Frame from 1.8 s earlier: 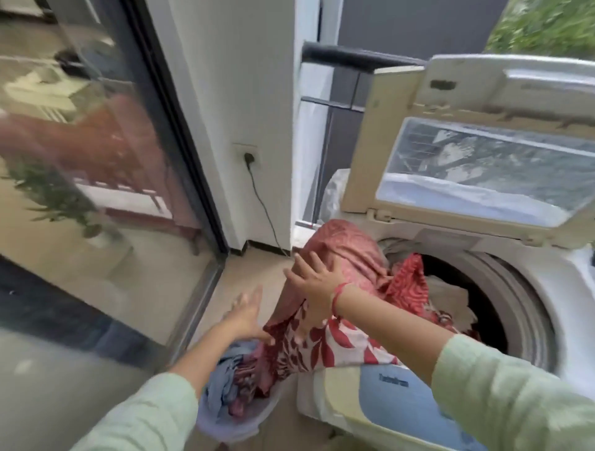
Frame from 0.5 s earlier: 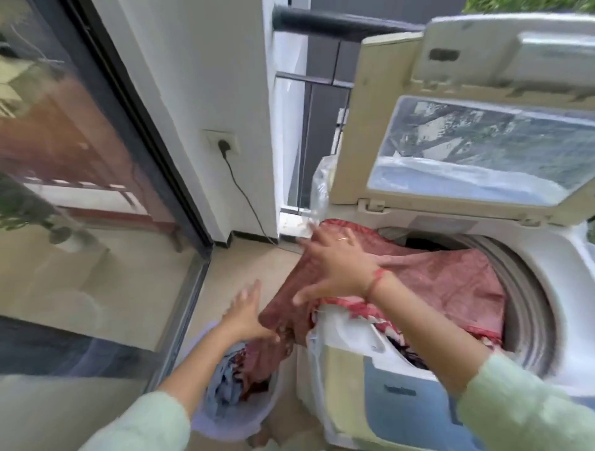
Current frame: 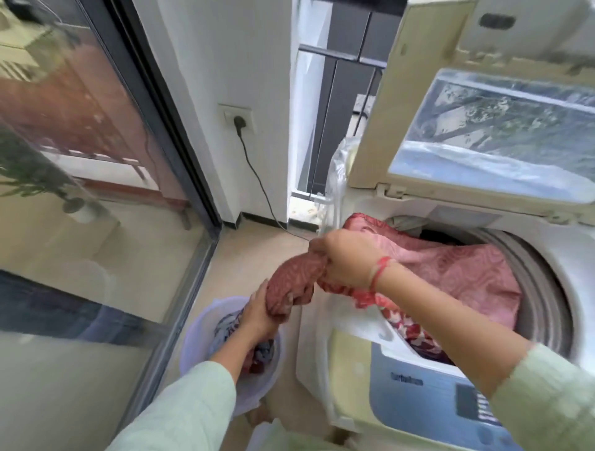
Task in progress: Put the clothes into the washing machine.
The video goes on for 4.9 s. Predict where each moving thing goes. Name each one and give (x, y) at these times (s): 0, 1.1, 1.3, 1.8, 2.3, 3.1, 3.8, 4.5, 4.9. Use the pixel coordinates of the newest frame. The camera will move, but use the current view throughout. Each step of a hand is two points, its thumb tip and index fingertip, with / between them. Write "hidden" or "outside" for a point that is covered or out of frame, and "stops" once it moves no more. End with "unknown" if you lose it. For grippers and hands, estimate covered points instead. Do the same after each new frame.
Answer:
red patterned curtain: (381, 274) (364, 269) (372, 272) (450, 261) (458, 308) (417, 306) (438, 302) stops
left hand: (291, 305)/(277, 283) (272, 325)/(255, 275) (290, 323)/(277, 274) (439, 270)/(450, 253) (449, 292)/(438, 266) (394, 325)/(390, 275) (441, 250)/(424, 222) (141, 388)/(142, 374) (213, 370)/(213, 349)
right hand: (338, 251)/(319, 252) (307, 288)/(309, 243) (318, 272)/(315, 261) (554, 258)/(551, 233) (493, 287)/(480, 264) (442, 319)/(431, 277) (478, 269)/(472, 244) (206, 340)/(209, 324) (240, 369)/(251, 356)

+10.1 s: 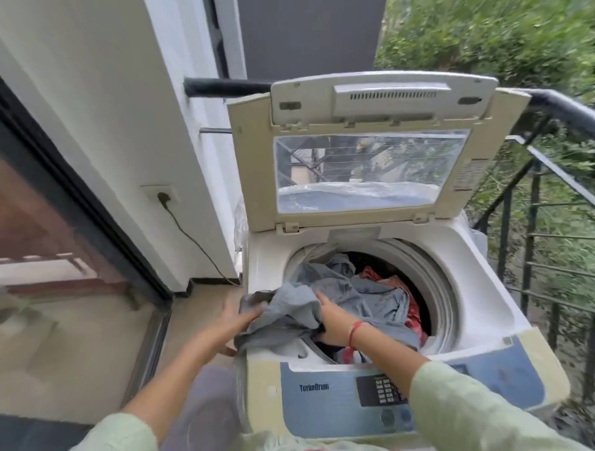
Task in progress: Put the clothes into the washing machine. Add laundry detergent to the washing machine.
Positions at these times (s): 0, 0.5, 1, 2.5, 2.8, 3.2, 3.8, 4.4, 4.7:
blue-grey garment: (330, 307) (373, 300) (356, 328) (353, 337) (351, 344) (348, 345) (349, 321) stops
left hand: (273, 304)/(245, 292) (340, 305)/(343, 297) (359, 355)/(344, 305) (347, 356)/(335, 302) (343, 359)/(330, 313) (336, 347)/(327, 304) (337, 278)/(332, 264) outside outside
right hand: (320, 337)/(309, 300) (422, 319)/(402, 304) (385, 347)/(362, 303) (381, 343)/(350, 301) (375, 341)/(350, 309) (367, 332)/(343, 301) (349, 296)/(346, 279) outside outside

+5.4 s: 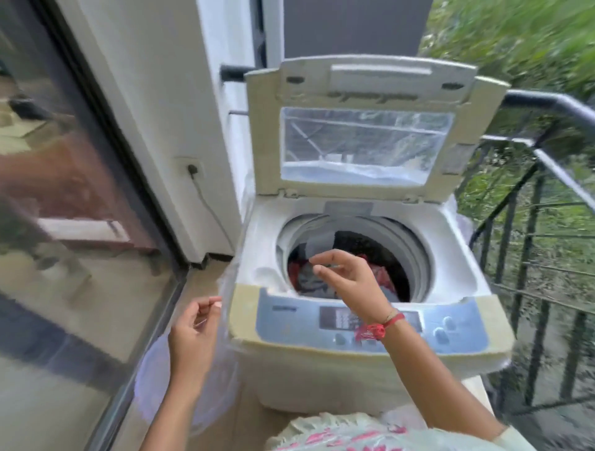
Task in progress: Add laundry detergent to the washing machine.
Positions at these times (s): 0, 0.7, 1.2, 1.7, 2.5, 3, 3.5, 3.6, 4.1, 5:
left hand: (220, 304)/(223, 302) (332, 203)/(329, 195) (322, 214)/(321, 189) (316, 208)/(326, 186) (316, 210)/(326, 184) (317, 213)/(325, 185) (327, 216)/(322, 183) (328, 217)/(321, 187) (256, 323)/(225, 307) unknown
right hand: (314, 269)/(310, 266) (383, 212)/(381, 208) (356, 216)/(353, 226) (359, 205)/(352, 213) (359, 214)/(355, 224) (356, 219)/(352, 222) (358, 231)/(365, 227) (356, 234)/(359, 226) (297, 291)/(292, 289) unknown

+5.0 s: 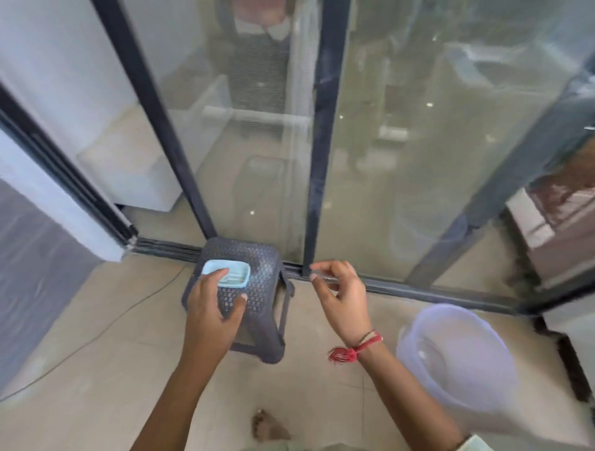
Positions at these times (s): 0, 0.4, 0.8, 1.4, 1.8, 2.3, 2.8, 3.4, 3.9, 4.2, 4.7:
small pale green scoop: (232, 274) (232, 274) (232, 274) (227, 275) (229, 276) (241, 271) (232, 278) (235, 277) (232, 259) (253, 238) (454, 377)
left hand: (244, 294)/(231, 273) (202, 259)/(187, 242) (197, 261)/(188, 246) (205, 288)/(213, 252) (210, 288)/(216, 255) (216, 283)/(219, 253) (215, 282)/(219, 252) (215, 285)/(218, 251) (206, 275)/(203, 238) (217, 241)/(217, 219) (392, 334)/(398, 301)
right hand: (314, 276)/(310, 270) (254, 233)/(248, 227) (240, 231)/(236, 231) (234, 274)/(233, 270) (235, 278)/(231, 274) (247, 278)/(241, 274) (234, 276)/(232, 276) (235, 276)/(236, 273) (233, 258)/(234, 256) (250, 241)/(251, 238) (461, 395)/(461, 385)

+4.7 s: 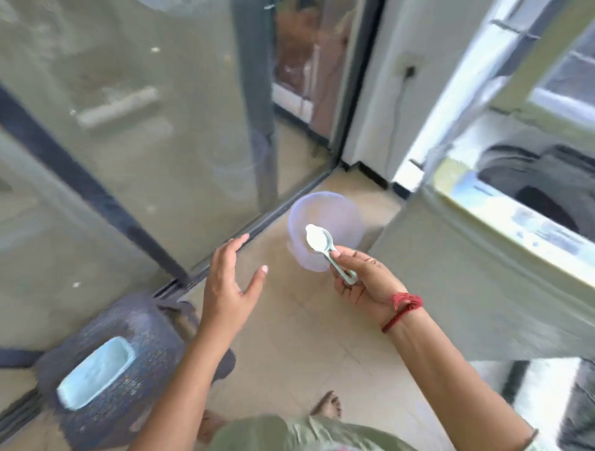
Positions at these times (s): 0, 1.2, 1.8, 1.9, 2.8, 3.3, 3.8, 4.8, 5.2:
small pale green scoop: (326, 248) outside outside outside outside outside outside outside (592, 184)
left hand: (272, 264)/(256, 237) (564, 153)/(571, 137) (550, 157)/(542, 149) (549, 158)/(540, 152) (549, 161)/(541, 156) (546, 160)/(540, 156) (545, 159)/(541, 154) (554, 150)/(537, 157) (553, 148)/(524, 165)
right hand: (337, 254)/(333, 248) outside outside outside outside outside outside outside/(588, 189) outside/(578, 187)

